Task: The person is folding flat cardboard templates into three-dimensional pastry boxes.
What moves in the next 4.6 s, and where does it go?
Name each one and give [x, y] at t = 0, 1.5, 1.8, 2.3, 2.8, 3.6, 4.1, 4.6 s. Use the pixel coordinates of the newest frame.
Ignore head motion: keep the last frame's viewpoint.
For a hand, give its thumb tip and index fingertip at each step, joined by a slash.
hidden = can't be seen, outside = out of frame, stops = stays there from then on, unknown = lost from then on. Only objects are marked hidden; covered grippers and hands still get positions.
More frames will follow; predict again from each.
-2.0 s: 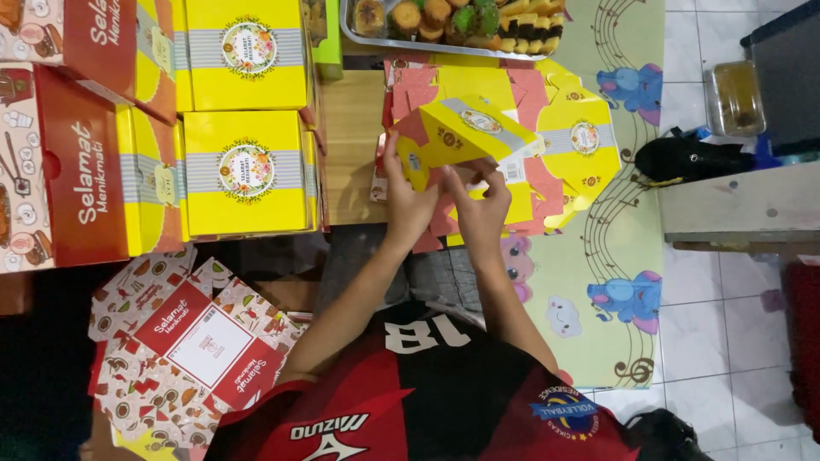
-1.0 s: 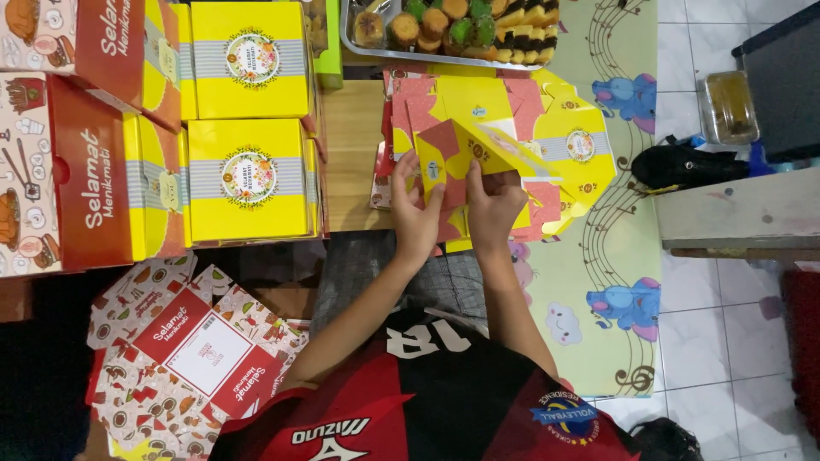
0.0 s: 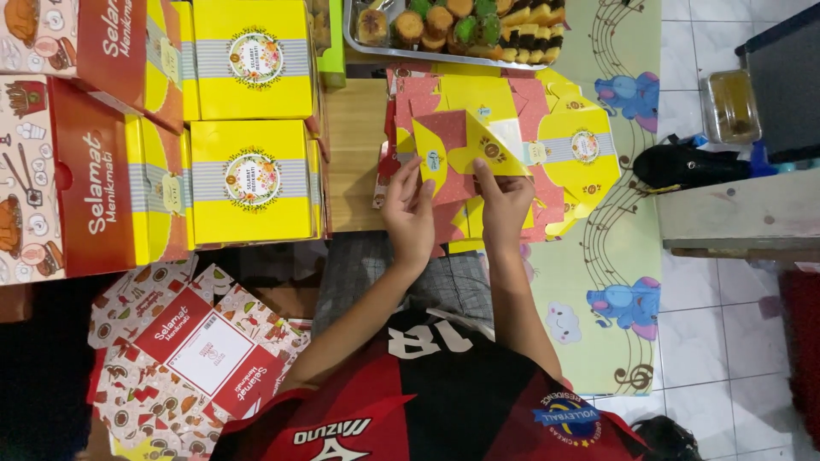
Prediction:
yellow and pink cardboard pastry box: [464, 154] [456, 165] [455, 155] [450, 153] [432, 148] [433, 167] [441, 165] [448, 176]
left hand: [433, 177]/[418, 153] [400, 147]/[391, 125] [396, 149]/[386, 121] [378, 150]/[381, 131] [380, 147]/[412, 150] [381, 140]/[400, 154] [379, 126]/[384, 109] [399, 140]/[411, 123]
right hand: [480, 162]/[483, 162] [459, 181]/[461, 171] [453, 181]/[468, 165] [451, 189]/[464, 167] [558, 160]/[532, 134] [504, 156]/[495, 138] [511, 157]/[494, 144] [521, 165]/[514, 143]

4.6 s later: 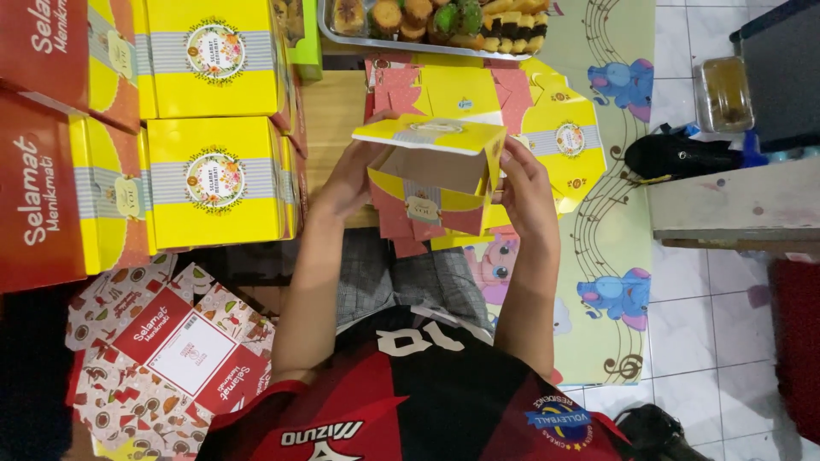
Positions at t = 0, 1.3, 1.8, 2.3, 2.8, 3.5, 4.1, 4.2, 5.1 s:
yellow and pink cardboard pastry box: [430, 170] [436, 164] [425, 176] [429, 175] [428, 179] [432, 173] [445, 153] [445, 143] [434, 133]
left hand: [378, 133]/[392, 115] [371, 136]/[401, 154] [372, 141]/[401, 157] [378, 142]/[404, 159] [369, 139]/[398, 156] [372, 138]/[397, 140] [387, 151]/[390, 113] [392, 150]/[393, 107] [402, 152]/[392, 112]
right hand: [506, 158]/[500, 134] [487, 165]/[506, 136] [469, 195]/[426, 171] [479, 185]/[484, 155] [471, 197]/[460, 158] [465, 216]/[478, 135] [466, 175]/[492, 143] [466, 161]/[491, 137] [473, 162]/[470, 137]

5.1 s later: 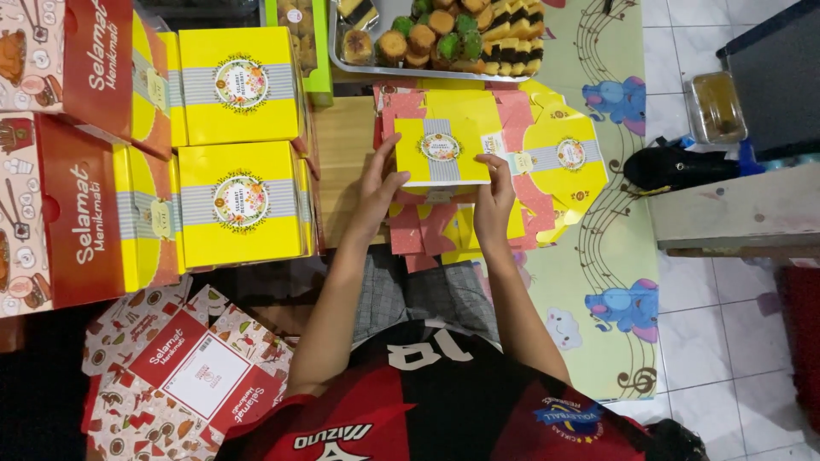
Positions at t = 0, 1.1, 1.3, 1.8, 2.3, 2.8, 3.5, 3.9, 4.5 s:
left hand: [413, 174]/[402, 137] [424, 188]/[408, 161] [427, 187]/[411, 161] [427, 188]/[411, 163] [423, 193]/[408, 167] [407, 187]/[407, 169] [394, 184]/[396, 160] [424, 199]/[430, 174] [410, 194]/[393, 164]
right hand: [480, 181]/[476, 157] [470, 187]/[475, 163] [473, 184]/[476, 163] [473, 180]/[475, 160] [471, 187]/[473, 169] [479, 192]/[473, 176] [476, 190]/[470, 171] [445, 204]/[445, 185] [462, 203]/[457, 190]

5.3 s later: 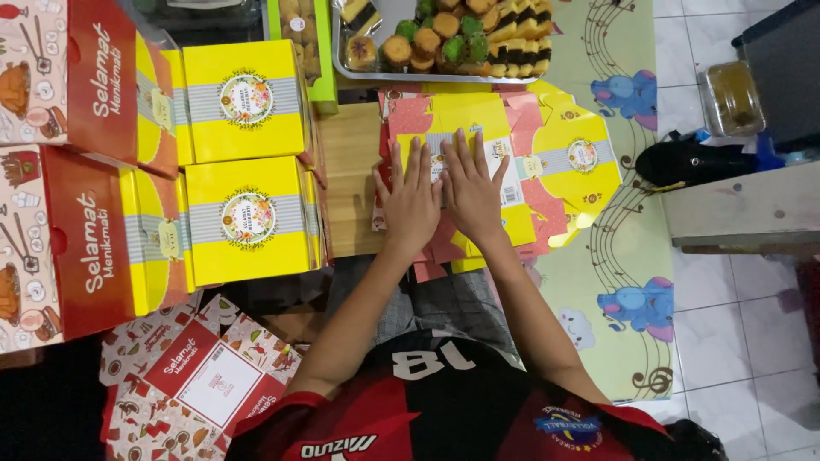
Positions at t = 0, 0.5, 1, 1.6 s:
yellow and pink cardboard pastry box: [442, 172] [444, 169] [446, 192] [434, 198]
left hand: [439, 180]/[430, 144] [416, 171]/[398, 156] [462, 253]/[417, 152] [455, 253]/[396, 181]
right hand: [443, 170]/[442, 140] [455, 166]/[481, 134] [486, 189]/[479, 162] [477, 199]/[460, 192]

